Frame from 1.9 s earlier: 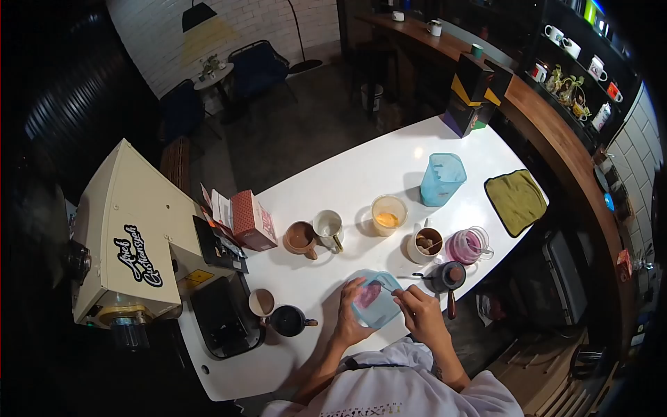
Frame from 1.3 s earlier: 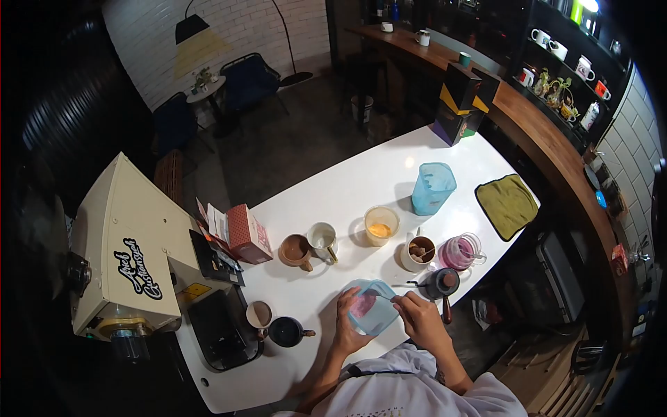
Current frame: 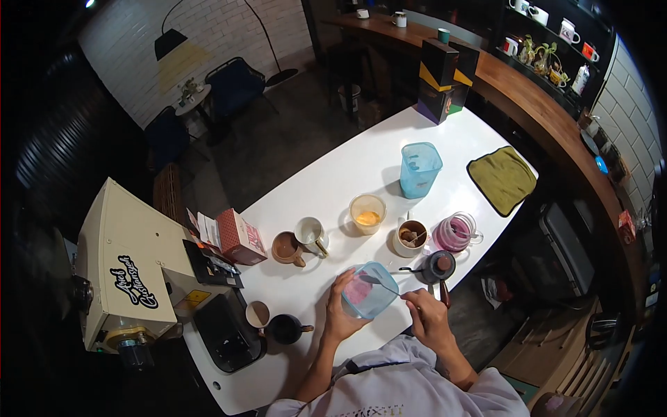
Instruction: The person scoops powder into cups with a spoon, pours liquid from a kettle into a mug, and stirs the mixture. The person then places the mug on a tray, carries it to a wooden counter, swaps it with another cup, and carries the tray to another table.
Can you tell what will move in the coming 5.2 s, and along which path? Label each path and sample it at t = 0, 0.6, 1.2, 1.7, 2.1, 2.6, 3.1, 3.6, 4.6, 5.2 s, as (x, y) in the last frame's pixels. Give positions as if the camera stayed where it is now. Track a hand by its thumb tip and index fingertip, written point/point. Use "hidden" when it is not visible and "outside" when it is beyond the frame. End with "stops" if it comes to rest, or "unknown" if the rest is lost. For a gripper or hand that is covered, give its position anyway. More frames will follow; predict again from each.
blue plastic container with pink powder: (369, 291) (363, 285) (293, 281) (266, 273) stops
long metal spoon: (390, 290) (382, 292) (357, 281) (385, 260) (438, 233) (422, 235) (386, 243) (387, 255) (383, 267) (390, 273)
clear round jar with orange powder: (367, 214) (367, 214) (367, 214) (367, 214) (367, 214) (368, 213) (371, 237) (367, 252) (369, 267) (370, 273)
left hand: (375, 313)/(352, 275) (368, 307)/(346, 272) (303, 306)/(261, 271) (272, 293)/(238, 258) (293, 282)/(256, 240) (386, 224)/(347, 198) (385, 247)/(358, 221) (388, 264)/(356, 238) (388, 283)/(361, 250) (385, 287)/(364, 258)
right hand: (409, 300)/(407, 294) (403, 315)/(400, 306) (406, 286)/(393, 283) (434, 266)/(418, 263) (482, 255)/(467, 246) (456, 256)/(446, 248) (398, 272)/(392, 252) (399, 262)/(397, 259) (390, 291)/(392, 277) (415, 263)/(404, 273)

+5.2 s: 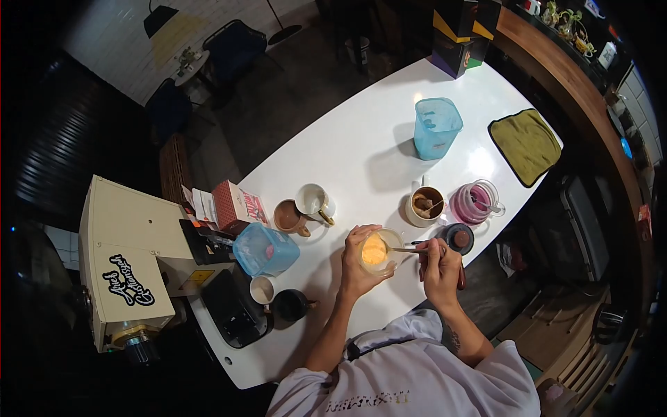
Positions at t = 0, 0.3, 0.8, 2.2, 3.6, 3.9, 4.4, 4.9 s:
long metal spoon: (401, 250) (402, 251) (391, 250) (408, 159) stops
clear round jar with orange powder: (378, 251) (372, 250) (372, 250) (377, 182) (383, 169) stops
left hand: (396, 264)/(372, 233) (393, 267)/(367, 230) (392, 270)/(363, 229) (401, 191)/(364, 166) (321, 275)/(308, 262) (317, 284)/(303, 271) (323, 260)/(311, 243) (318, 233)/(310, 228)
right hand: (429, 242)/(417, 252) (437, 240)/(420, 247) (404, 277)/(405, 263) (470, 238)/(463, 233) (350, 250)/(344, 240) (343, 239)/(341, 223) (333, 227)/(334, 216) (328, 222)/(329, 222)

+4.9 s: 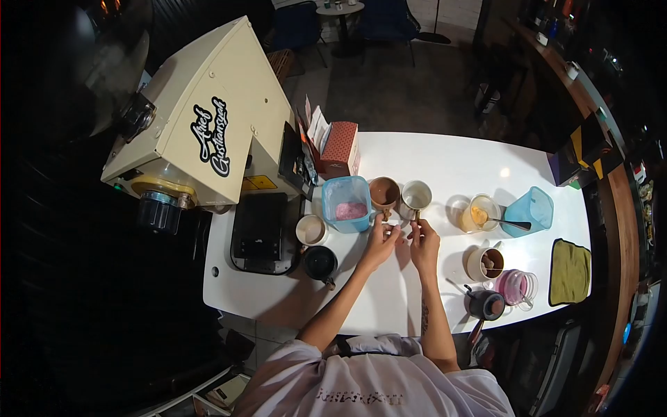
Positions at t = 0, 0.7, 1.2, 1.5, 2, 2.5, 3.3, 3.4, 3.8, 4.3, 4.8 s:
brown ceramic mug: (384, 194) (388, 227) (391, 267) (391, 271) stops
white mug with gold handle: (415, 197) (424, 230) (427, 271) stops
left hand: (398, 226)/(390, 216) (390, 250)/(393, 252) (380, 287)/(384, 293) (380, 292)/(384, 298) (387, 293)/(374, 281) (392, 282)/(387, 257) (377, 262)/(377, 240) (378, 262)/(379, 240) (391, 259)/(393, 238) (391, 259)/(392, 240) (396, 261)/(397, 243)
right hand: (414, 223)/(412, 223) (419, 257)/(418, 259) (420, 298)/(420, 299) (418, 302)/(419, 301) (419, 299)/(422, 300) outside (460, 343)/(449, 339) (469, 345)/(460, 339) (484, 353)/(475, 348) (487, 351)/(478, 346) (491, 350)/(483, 346)

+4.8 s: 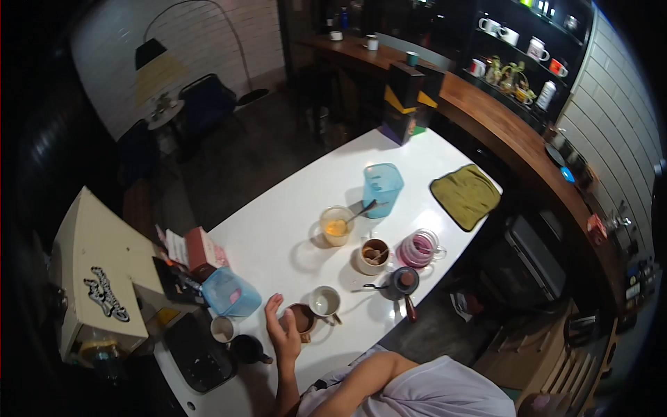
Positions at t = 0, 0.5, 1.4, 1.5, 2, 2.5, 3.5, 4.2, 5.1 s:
left hand: (287, 310)/(279, 296) (290, 311)/(277, 297) outside outside unknown
right hand: (420, 315)/(412, 317) (408, 306)/(402, 307) (561, 356)/(552, 352) (558, 355)/(550, 352) (421, 345)/(414, 348) (397, 350)/(394, 352) (355, 336)/(354, 328) (355, 322)/(354, 314) (358, 319)/(358, 311)

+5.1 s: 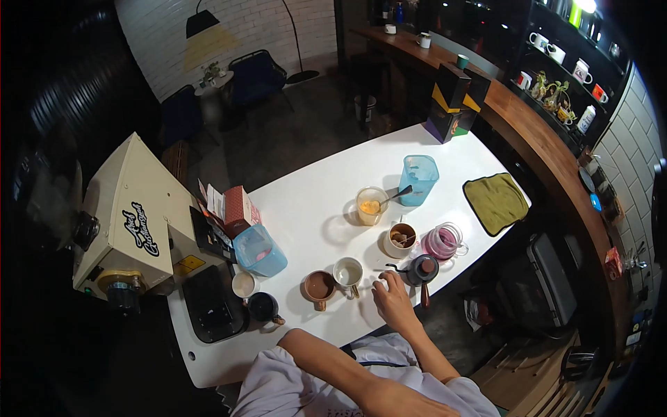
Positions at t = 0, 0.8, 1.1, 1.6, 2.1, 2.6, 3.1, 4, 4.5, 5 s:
white mug with gold handle: (347, 273) (347, 273) (347, 273) (353, 267) (361, 260) (361, 257) (362, 254) (365, 249) stops
blue plastic container with blue powder: (418, 180) (418, 180) (418, 180) (418, 180) (418, 180) (418, 180) (418, 180) (418, 178) (442, 183) (400, 243)
left hand: outside (339, 296)/(337, 286) (349, 293)/(329, 255) (367, 275)/(350, 241) (380, 263)/(358, 238) unknown
right hand: (375, 295)/(377, 286) (376, 300)/(377, 296) (376, 301)/(375, 296) (415, 291)/(414, 288) (418, 273)/(427, 247) (429, 285)/(437, 249) (433, 275)/(442, 245) (423, 192)/(425, 150) (448, 198)/(452, 155) (419, 257)/(418, 205)

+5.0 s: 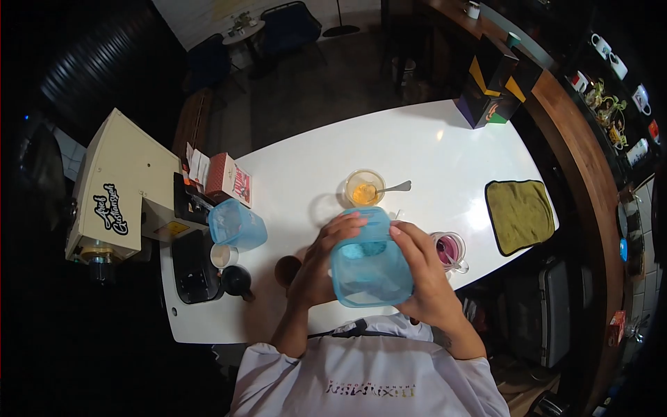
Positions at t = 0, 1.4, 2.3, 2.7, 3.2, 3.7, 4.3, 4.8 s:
long metal spoon: (390, 190) (379, 189) (382, 190) (377, 189) (376, 191) (392, 188) (396, 212) (371, 238)
blue plastic container with blue powder: (370, 261) (318, 204) (315, 209) (319, 210) stops
left hand: (371, 279)/(360, 230) (315, 217)/(303, 180) (315, 222)/(297, 189) (321, 223)/(302, 188) stops
right hand: (384, 288)/(388, 231) (390, 184)/(388, 184) (399, 188)/(395, 189) (390, 184)/(388, 187) (391, 183)/(387, 188) (416, 178)/(407, 185) (436, 203)/(423, 207) (398, 248)/(391, 242)

